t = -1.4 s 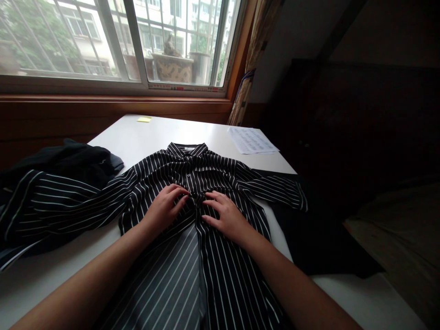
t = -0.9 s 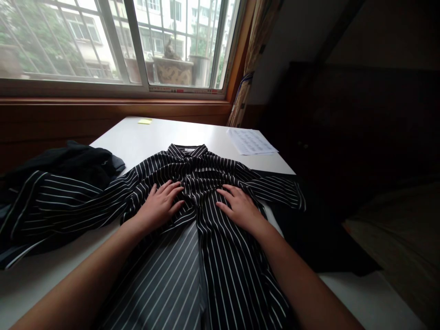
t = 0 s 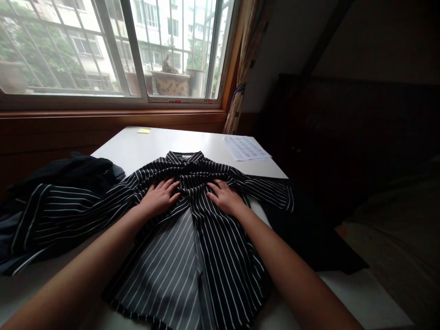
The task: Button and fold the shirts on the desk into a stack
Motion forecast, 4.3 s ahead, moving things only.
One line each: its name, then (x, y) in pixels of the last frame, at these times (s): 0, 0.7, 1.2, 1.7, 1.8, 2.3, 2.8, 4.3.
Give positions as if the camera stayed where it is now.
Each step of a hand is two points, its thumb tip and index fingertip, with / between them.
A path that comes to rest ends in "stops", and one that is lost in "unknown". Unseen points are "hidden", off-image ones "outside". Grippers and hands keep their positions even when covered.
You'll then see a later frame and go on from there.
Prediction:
left hand: (180, 194)/(180, 182) (171, 220)/(173, 215) (173, 218)/(178, 215) (180, 227)/(183, 221) (180, 228)/(184, 223) (183, 226)/(185, 224) (180, 221)/(183, 222) (185, 226)/(186, 225)
right hand: (209, 193)/(208, 184) (214, 190)/(210, 189) (213, 194)/(213, 200) (195, 228)/(203, 227) (193, 227)/(201, 224) (200, 218)/(199, 219) (194, 218)/(195, 215) (193, 223)/(190, 218)

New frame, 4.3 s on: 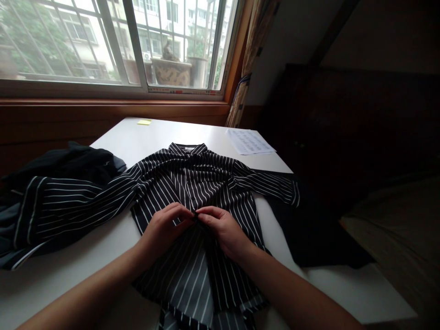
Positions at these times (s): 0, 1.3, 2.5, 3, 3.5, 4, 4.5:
left hand: (192, 220)/(193, 219) (191, 220)/(192, 221) (187, 219)/(190, 222) (189, 223)/(191, 225) (190, 223)/(194, 226) (186, 217)/(191, 217) (180, 214)/(187, 210)
right hand: (200, 217)/(197, 211) (198, 218)/(197, 212) (195, 223)/(197, 225) (196, 222)/(197, 220) (198, 222)/(199, 225) (206, 211)/(204, 206) (204, 224)/(199, 203)

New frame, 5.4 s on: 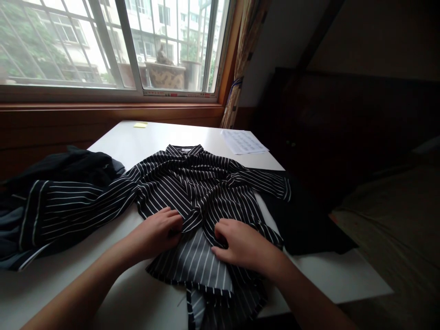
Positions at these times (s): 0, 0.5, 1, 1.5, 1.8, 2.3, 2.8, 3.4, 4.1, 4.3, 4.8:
left hand: (176, 233)/(178, 234) (183, 221)/(192, 220) (190, 228)/(194, 223) (194, 228)/(200, 223) (195, 224)/(198, 221) (197, 228)/(199, 225) (195, 225)/(196, 226) (195, 226)/(198, 225) (193, 226)/(195, 228) (194, 227)/(195, 229) (195, 232)/(198, 232)
right hand: (216, 249)/(222, 245) (227, 223)/(227, 226) (202, 225)/(199, 227) (205, 222)/(201, 221) (204, 224)/(201, 221) (204, 222)/(200, 219) (207, 220)/(198, 218) (199, 231)/(197, 221) (201, 229)/(201, 226) (202, 229)/(200, 229) (203, 226)/(204, 228)

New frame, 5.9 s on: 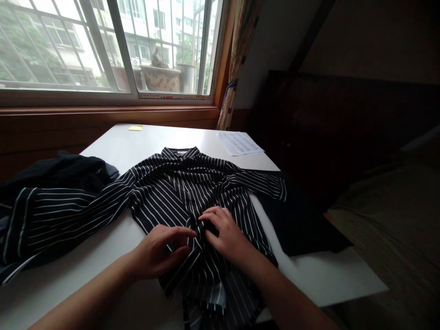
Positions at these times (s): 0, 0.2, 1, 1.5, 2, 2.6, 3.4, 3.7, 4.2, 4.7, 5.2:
right hand: (207, 232)/(199, 221) (210, 244)/(195, 227) (273, 189)/(278, 182) (238, 196)/(222, 190) (214, 234)/(209, 234) (192, 233)/(197, 223) (191, 233)/(197, 224) (196, 228)/(198, 227) (193, 232)/(197, 225) (198, 226)/(198, 226) (199, 222)/(197, 222)

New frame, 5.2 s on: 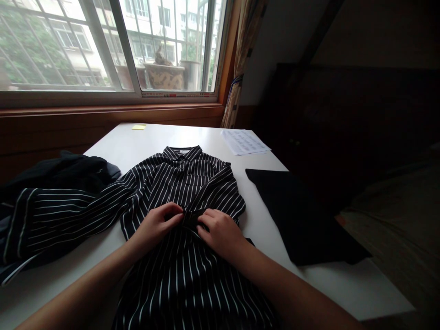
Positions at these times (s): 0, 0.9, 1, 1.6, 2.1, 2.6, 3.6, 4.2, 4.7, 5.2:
left hand: (184, 215)/(185, 216) (188, 217)/(188, 217) (188, 218)/(188, 218) (190, 220)/(191, 221) (191, 229)/(193, 222) (190, 226)/(191, 223) (184, 225)/(191, 221) (184, 232)/(194, 231) (186, 236)/(196, 235) (188, 233)/(196, 235)

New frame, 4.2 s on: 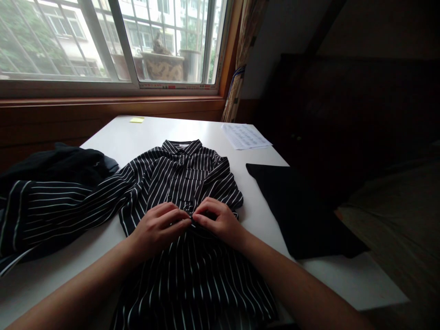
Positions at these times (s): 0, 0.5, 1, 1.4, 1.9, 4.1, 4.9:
black shirt with white stripes: (185, 214) (185, 213) (186, 213) (186, 214) (186, 214) (182, 221) (187, 223)
left hand: (184, 226)/(193, 225) (186, 230)/(196, 229) (187, 227)/(195, 229) (186, 227)/(195, 229) (185, 227)/(196, 228) (40, 204)/(24, 190) (202, 232)/(216, 210)
right hand: (195, 218)/(195, 219) (194, 223)/(195, 222) (194, 222)/(197, 223) (196, 220)/(197, 221) (197, 219)/(198, 221) (200, 226)/(189, 215) (214, 199)/(209, 194)

